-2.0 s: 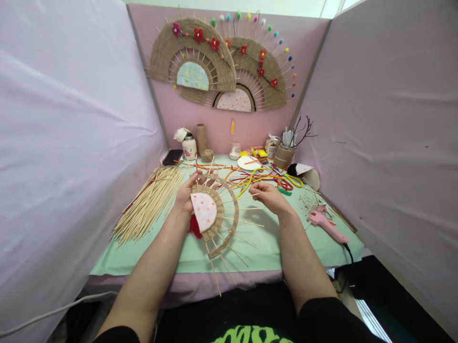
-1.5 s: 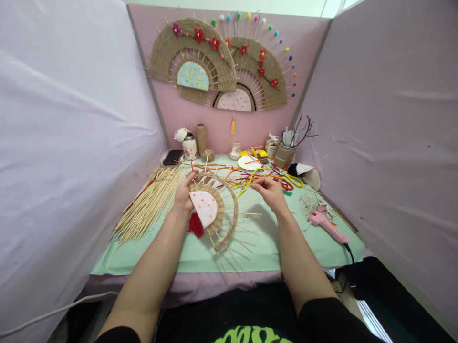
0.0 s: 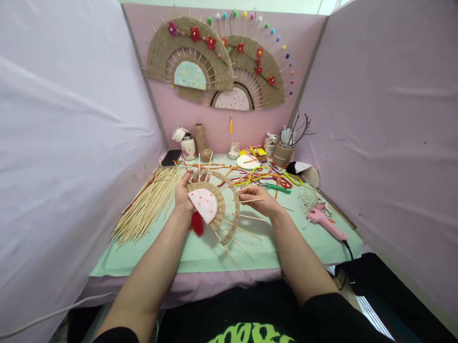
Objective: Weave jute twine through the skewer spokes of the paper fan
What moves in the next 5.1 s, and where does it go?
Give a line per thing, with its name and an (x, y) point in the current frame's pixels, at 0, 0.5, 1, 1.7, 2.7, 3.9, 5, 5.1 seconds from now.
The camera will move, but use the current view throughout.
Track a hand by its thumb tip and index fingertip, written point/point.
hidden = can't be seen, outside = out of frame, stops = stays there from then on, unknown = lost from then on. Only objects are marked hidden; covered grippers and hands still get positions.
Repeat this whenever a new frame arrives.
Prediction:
small jute and skewer fan with pink paper centre: (213, 206) (215, 207) (218, 207) (237, 187) (213, 171) (216, 195) stops
left hand: (191, 173)/(192, 171) (195, 175)/(196, 174) (201, 177)/(203, 176) (220, 193)/(215, 176) (220, 196)/(213, 184) (212, 187)/(213, 173) (209, 191)/(209, 181) (210, 192)/(209, 184)
right hand: (240, 197)/(237, 195) (240, 195)/(239, 196) (240, 193)/(242, 189) (258, 178)/(259, 177) (221, 152)/(220, 154) (216, 184)/(216, 186) (221, 186)/(219, 183) (221, 186)/(219, 183)

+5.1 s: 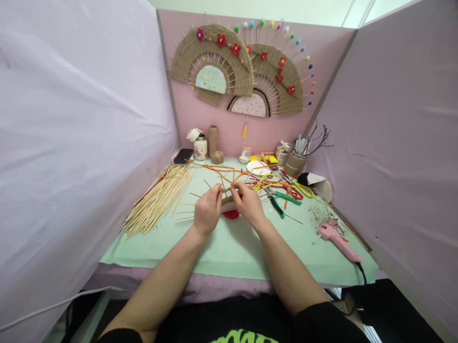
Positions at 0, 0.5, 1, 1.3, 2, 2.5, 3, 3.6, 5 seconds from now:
pink hot glue gun: (337, 241) (337, 241) (337, 241) (337, 241) (337, 234) (338, 234) (283, 210) (244, 205) (242, 203)
left hand: (221, 194)/(222, 186) (218, 193)/(213, 189) (222, 195)/(208, 187) (224, 196)/(216, 191) (224, 192)/(216, 187) stops
right hand: (233, 189)/(231, 186) (232, 190)/(230, 186) (232, 190)/(230, 186) (232, 191)/(230, 183) (328, 235)/(339, 232) (332, 233)/(334, 233) (280, 215)/(274, 213) (244, 209)/(245, 219) (243, 208)/(244, 216)

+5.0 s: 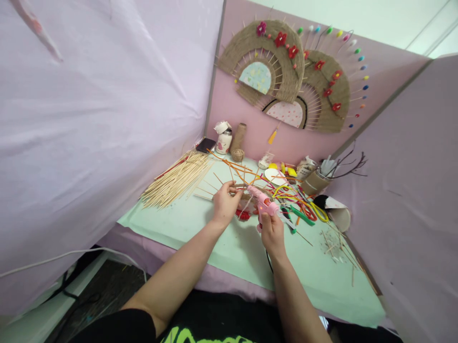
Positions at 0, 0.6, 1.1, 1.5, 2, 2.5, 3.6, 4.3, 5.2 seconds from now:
pink hot glue gun: (266, 206) (265, 206) (273, 209) (331, 245) (338, 271) stops
left hand: (241, 191)/(237, 182) (241, 191)/(236, 182) (240, 191)/(236, 181) (241, 190)/(236, 182) (242, 190)/(236, 181) (242, 191)/(234, 180) (238, 188)/(226, 177) (242, 192)/(226, 176) (245, 190)/(231, 175)
right hand: (263, 211)/(258, 219) (262, 211)/(258, 219) (271, 216)/(262, 219) (324, 249)/(325, 250) unknown

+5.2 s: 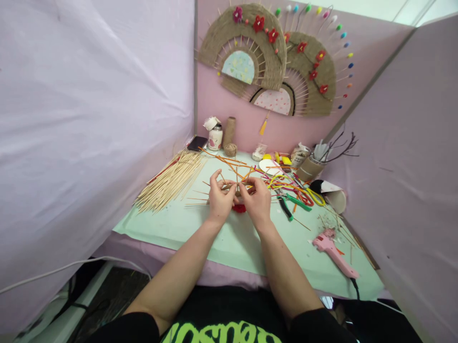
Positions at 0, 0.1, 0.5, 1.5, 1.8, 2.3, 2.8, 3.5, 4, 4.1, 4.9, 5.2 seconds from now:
small jute and skewer fan with pink paper centre: (238, 196) (238, 196) (239, 197) (239, 196) (239, 196) (239, 197) (239, 196) (242, 194) (248, 178) (249, 179) (227, 162) (222, 168)
left hand: (237, 184)/(222, 171) (237, 184)/(222, 172) (238, 184)/(223, 173) (238, 185)/(222, 172) (238, 185)/(222, 172) (237, 186)/(222, 173) (237, 186)/(222, 173) (239, 192)/(226, 173) (241, 197)/(239, 196) (237, 193)/(236, 192) (224, 172)/(232, 169) (225, 179)/(231, 173)
right hand: (242, 184)/(244, 182) (242, 184)/(244, 182) (242, 184)/(245, 183) (243, 185)/(245, 182) (243, 185)/(245, 183) (242, 185)/(245, 184) (243, 185)/(245, 183) (249, 184)/(250, 181) (267, 178)/(271, 173) (271, 179)/(275, 175) (274, 182)/(275, 176) (264, 182)/(263, 180)

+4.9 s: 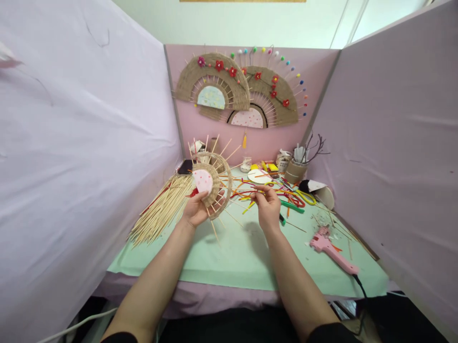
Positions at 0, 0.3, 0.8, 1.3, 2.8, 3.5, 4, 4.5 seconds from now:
small jute and skewer fan with pink paper centre: (211, 182) (207, 188) (209, 189) (215, 191) (189, 188) (187, 189) (190, 189) (192, 190)
scissors with red and yellow handles: (294, 194) (294, 194) (294, 194) (294, 194) (294, 194) (294, 194) (294, 194) (307, 190)
left hand: (209, 192)/(218, 187) (212, 198)/(217, 191) (218, 199)/(217, 189) (224, 202)/(225, 192) (186, 188)/(194, 187) (183, 187)/(188, 185) (186, 188)/(191, 187) (189, 190)/(192, 187)
right hand: (257, 193)/(256, 187) (248, 195)/(247, 192) (265, 189)/(265, 187) (241, 195)/(244, 187) (297, 190)/(296, 187) (282, 203)/(288, 207) (295, 189)/(299, 190) (306, 181)/(310, 180)

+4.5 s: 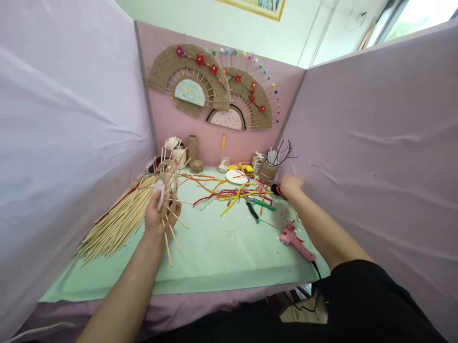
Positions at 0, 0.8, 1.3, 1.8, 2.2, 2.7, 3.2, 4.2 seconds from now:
small jute and skewer fan with pink paper centre: (165, 191) (168, 193) (182, 195) (191, 201) (191, 201) (183, 200) (183, 209) (185, 209)
scissors with red and yellow handles: (278, 191) (237, 195) (212, 203) (211, 207) (213, 207) (225, 223) (210, 234) (211, 235)
left hand: (161, 191)/(165, 189) (164, 191)/(170, 189) (179, 197)/(185, 193) (189, 203)/(195, 197) (188, 203)/(193, 198) (178, 201)/(192, 195) (187, 209)/(198, 199) (188, 207)/(199, 200)
right hand: (277, 182)/(280, 182) (236, 197)/(242, 195) (217, 204)/(225, 199) (218, 204)/(224, 199) (216, 210)/(222, 208) (230, 230)/(229, 228) (219, 242)/(218, 246) (219, 241)/(219, 248)

